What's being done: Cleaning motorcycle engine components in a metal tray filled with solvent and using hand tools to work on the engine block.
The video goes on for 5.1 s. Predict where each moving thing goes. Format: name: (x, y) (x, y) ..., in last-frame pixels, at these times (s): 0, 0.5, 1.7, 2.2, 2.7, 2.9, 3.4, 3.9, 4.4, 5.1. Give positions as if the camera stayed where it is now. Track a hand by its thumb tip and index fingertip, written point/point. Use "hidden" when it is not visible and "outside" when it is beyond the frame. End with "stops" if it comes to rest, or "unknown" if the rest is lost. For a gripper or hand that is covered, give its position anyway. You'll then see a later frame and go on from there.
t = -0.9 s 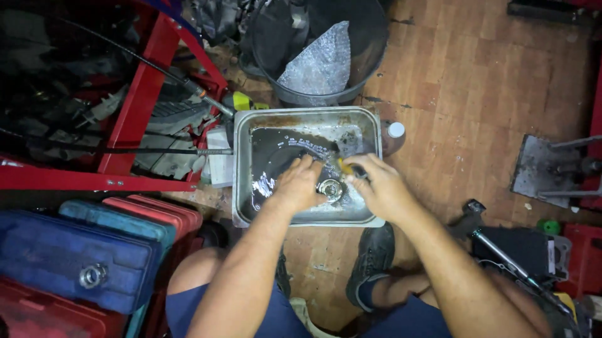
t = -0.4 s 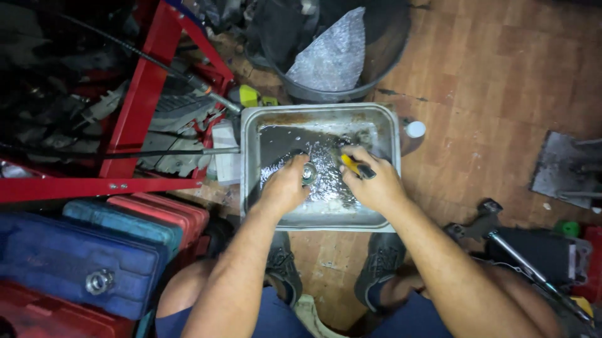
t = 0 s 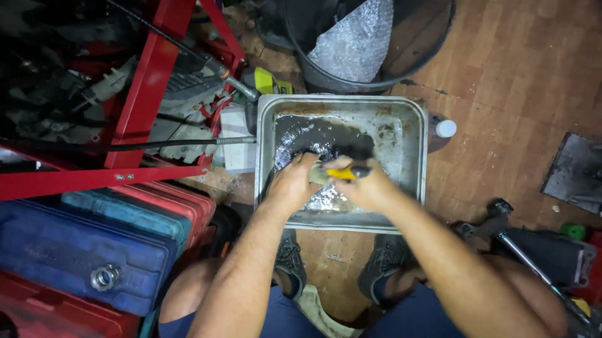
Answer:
yellow and black handled brush: (339, 174) (338, 190) (345, 170) (348, 177) (339, 176) (354, 164) (347, 176) (346, 168) stops
round silver metal engine nut: (315, 173) hidden (320, 171) (321, 173) (319, 169) (320, 166) (312, 161) stops
left hand: (315, 193)/(316, 165) (315, 187)/(319, 161) (319, 192)/(320, 164) (319, 190)/(321, 161) (318, 190)/(319, 163) (326, 184)/(318, 159) (311, 150)/(327, 145) (308, 155)/(324, 142) (301, 152)/(316, 142) (304, 155)/(314, 146)
right hand: (330, 183)/(324, 168) (327, 194)/(317, 188) (344, 180)/(344, 168) (338, 181)/(330, 173) (338, 189)/(332, 176) (351, 174)/(350, 163) (334, 179)/(324, 165) (343, 172)/(333, 160) (337, 175)/(329, 162) (335, 176)/(328, 169)

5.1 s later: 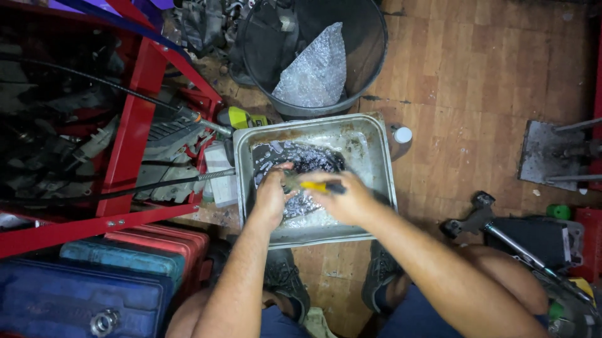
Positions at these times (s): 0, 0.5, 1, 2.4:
yellow and black handled brush: (315, 186) (310, 184) (322, 177) (324, 174)
right hand: (305, 194)/(298, 188) (309, 192)/(303, 185) (318, 189)/(317, 180) (317, 182)/(317, 176)

